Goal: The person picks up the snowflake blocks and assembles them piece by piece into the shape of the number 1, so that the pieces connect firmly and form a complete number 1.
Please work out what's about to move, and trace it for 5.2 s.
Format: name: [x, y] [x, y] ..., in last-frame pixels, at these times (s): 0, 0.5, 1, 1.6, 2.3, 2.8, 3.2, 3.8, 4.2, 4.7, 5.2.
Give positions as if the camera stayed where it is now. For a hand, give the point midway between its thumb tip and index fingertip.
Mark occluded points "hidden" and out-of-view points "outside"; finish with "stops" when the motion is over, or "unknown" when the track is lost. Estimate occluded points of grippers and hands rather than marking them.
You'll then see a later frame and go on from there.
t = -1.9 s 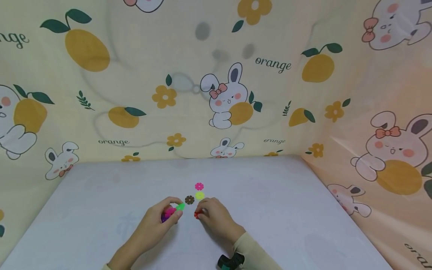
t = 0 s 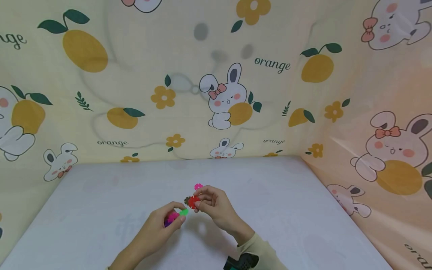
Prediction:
red snowflake block: [193, 202] [191, 203] [191, 205] [189, 206] [191, 203] [189, 205] [187, 202] [186, 204] [187, 204] [188, 207] [185, 211]
right hand: [199, 200] [196, 202] [193, 203] [191, 204] [193, 201] [193, 201] [192, 200] [190, 202] [190, 202] [190, 205] [189, 210]

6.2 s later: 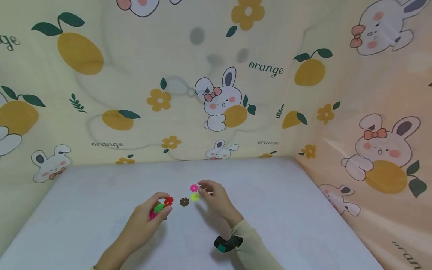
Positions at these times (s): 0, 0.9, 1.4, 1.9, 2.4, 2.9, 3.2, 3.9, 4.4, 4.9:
multicolored snowflake block chain: [156, 211] [158, 215] [158, 215] [160, 216] [161, 217] [162, 217] [161, 217] stops
red snowflake block: [168, 201] [170, 205] [170, 204] [172, 206] [174, 209] [174, 210] [172, 209] [172, 210] [170, 210] [168, 211]
yellow snowflake block: [195, 197] [198, 205] [195, 200] [188, 198] [185, 200] [183, 203] [179, 204] [177, 204] [176, 205] [173, 207]
left hand: [178, 203] [179, 208] [179, 206] [182, 207] [183, 210] [183, 211] [182, 210] [180, 210] [179, 208] [177, 205]
right hand: [202, 187] [200, 207] [197, 197] [193, 194] [189, 197] [187, 199] [184, 201] [182, 201] [182, 202] [180, 205]

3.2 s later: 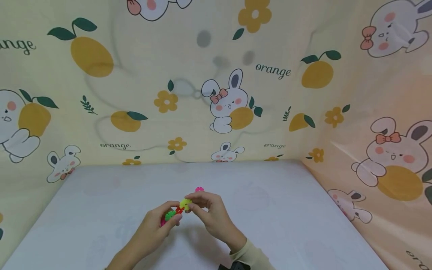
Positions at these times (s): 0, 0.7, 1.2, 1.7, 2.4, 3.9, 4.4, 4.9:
red snowflake block: [178, 210] [178, 211] [177, 210] [175, 212] [172, 215] [163, 209] [165, 211] [166, 213]
yellow snowflake block: [186, 205] [184, 204] [183, 206] [180, 208] [179, 209] [174, 203] [176, 205] [176, 207]
left hand: [188, 211] [187, 211] [186, 209] [184, 206] [188, 210] [180, 204] [182, 207] [183, 208]
right hand: [190, 202] [189, 202] [189, 203] [186, 206] [186, 207] [204, 193] [206, 189] [206, 187]

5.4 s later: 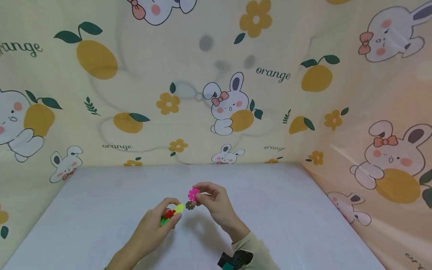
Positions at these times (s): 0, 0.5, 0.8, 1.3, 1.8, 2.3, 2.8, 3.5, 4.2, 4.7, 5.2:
multicolored snowflake block chain: [165, 221] [164, 220] [163, 220] [161, 218] [160, 217] [160, 218] [159, 218] [160, 218] [160, 217] [158, 216] [156, 216]
red snowflake block: [169, 214] [168, 214] [168, 213] [167, 214] [165, 213] [166, 213] [166, 213] [166, 214] [165, 213] [162, 212] [160, 210]
pink snowflake block: [194, 194] [187, 200] [185, 200] [184, 202] [183, 202] [183, 202] [183, 201] [183, 203] [181, 203] [179, 201] [176, 200]
left hand: [187, 209] [186, 210] [186, 209] [185, 209] [183, 209] [184, 211] [184, 210] [184, 209] [184, 208] [181, 206] [179, 205]
right hand: [198, 191] [192, 197] [191, 197] [190, 199] [188, 199] [188, 200] [188, 200] [188, 202] [186, 200] [193, 194] [196, 191]

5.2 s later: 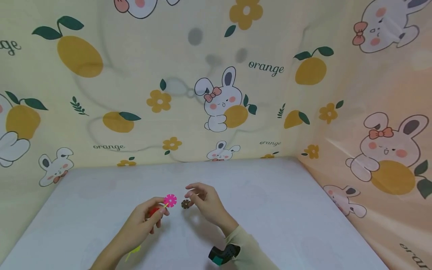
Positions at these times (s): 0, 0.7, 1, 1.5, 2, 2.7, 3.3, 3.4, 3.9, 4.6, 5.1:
multicolored snowflake block chain: [149, 217] [149, 217] [149, 217] [151, 218] [153, 230] [152, 233] [154, 231] [154, 231] [156, 231] [157, 234] [157, 235]
red snowflake block: [154, 211] [153, 211] [153, 211] [155, 212] [162, 216] [161, 216] [162, 216] stops
brown snowflake block: [186, 203] [186, 204] [186, 203] [189, 206] [185, 200] [183, 199] [183, 197] [184, 197] [185, 195] stops
left hand: [173, 205] [173, 205] [173, 205] [175, 204] [174, 196] [170, 195] [171, 195] [171, 195] [172, 197] [177, 199] [180, 200]
right hand: [191, 190] [188, 203] [190, 205] [193, 202] [188, 194] [187, 194] [187, 193] [188, 192] [189, 190] stops

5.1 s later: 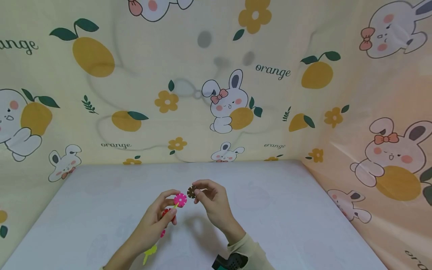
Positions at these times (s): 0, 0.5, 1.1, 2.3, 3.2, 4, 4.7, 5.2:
multicolored snowflake block chain: [163, 232] [162, 233] [160, 235] [158, 237] [157, 235] [158, 233] [165, 234] [176, 221]
red snowflake block: [169, 214] [169, 216] [171, 219] [170, 221] [168, 220] [168, 218] [174, 218] [184, 203]
yellow snowflake block: [175, 206] [176, 208] [177, 209] [177, 211] [174, 209] [174, 204] [178, 205] [189, 195]
pink snowflake block: [180, 200] [181, 201] [183, 203] [183, 206] [180, 203] [180, 200] [183, 199] [195, 188]
brown snowflake block: [192, 193] [191, 192] [190, 196] [191, 200] [188, 197] [186, 192] [188, 190] [201, 179]
right hand: [197, 188] [196, 189] [194, 191] [193, 194] [193, 193] [189, 189] [188, 191] [201, 181]

